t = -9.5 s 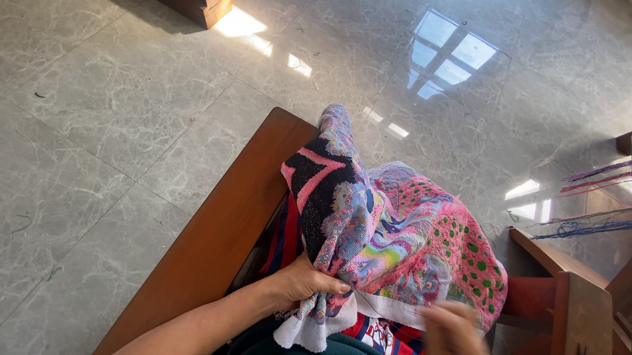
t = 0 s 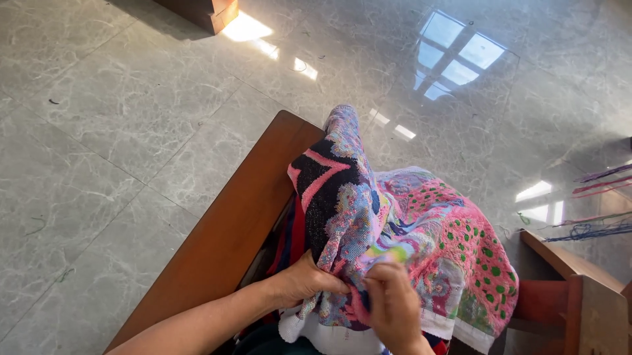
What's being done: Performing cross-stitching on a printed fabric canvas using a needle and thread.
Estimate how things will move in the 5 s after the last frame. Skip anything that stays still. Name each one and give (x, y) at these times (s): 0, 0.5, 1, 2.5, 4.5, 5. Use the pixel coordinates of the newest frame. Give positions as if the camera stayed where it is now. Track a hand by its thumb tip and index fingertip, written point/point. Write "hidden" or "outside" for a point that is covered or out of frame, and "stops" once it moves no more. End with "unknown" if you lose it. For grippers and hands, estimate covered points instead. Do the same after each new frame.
left hand: (349, 291)/(354, 270) (335, 284)/(331, 266) (347, 287)/(348, 261) (355, 281)/(356, 251) (354, 296)/(360, 255) (352, 295)/(362, 255)

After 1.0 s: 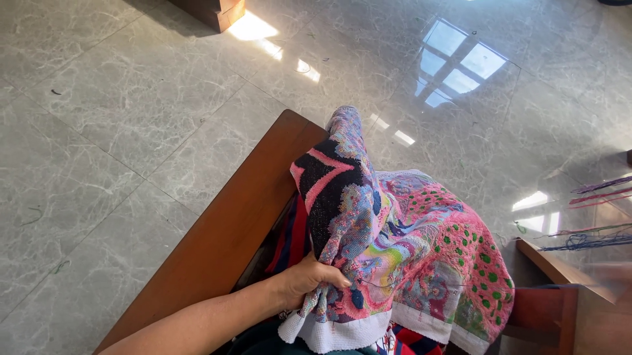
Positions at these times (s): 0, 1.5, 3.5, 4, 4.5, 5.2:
left hand: (346, 288)/(347, 262) (354, 282)/(355, 253) (353, 296)/(359, 256) stops
right hand: (429, 341)/(435, 334) (361, 286)/(358, 280) unknown

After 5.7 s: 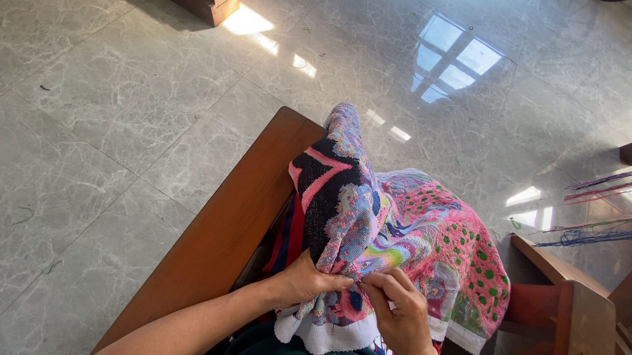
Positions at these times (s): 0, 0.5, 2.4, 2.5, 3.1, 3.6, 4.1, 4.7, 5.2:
left hand: (354, 280)/(360, 247) (353, 280)/(362, 260) (350, 294)/(352, 247) (351, 294)/(352, 247) (355, 286)/(359, 252) (355, 286)/(359, 251) (355, 285)/(354, 247) (357, 282)/(356, 247) (355, 285)/(361, 257)

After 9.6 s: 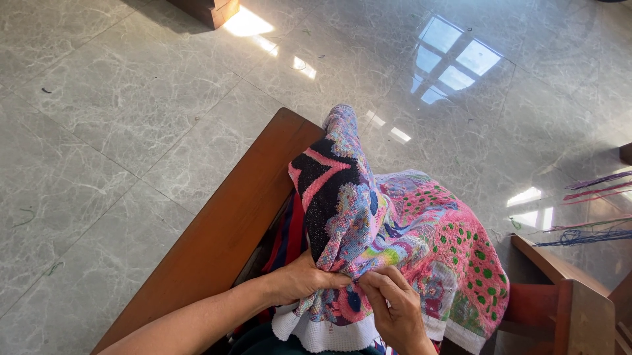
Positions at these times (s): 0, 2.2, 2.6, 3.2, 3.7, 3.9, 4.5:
needle with dark blue thread: (355, 281) hidden (419, 313) (360, 288) (355, 283) stops
left hand: (352, 281)/(361, 256) (352, 294)/(356, 248) (350, 295)/(357, 263) (351, 294)/(356, 267) (352, 289)/(357, 264) (349, 286)/(354, 265) (351, 282)/(358, 252)

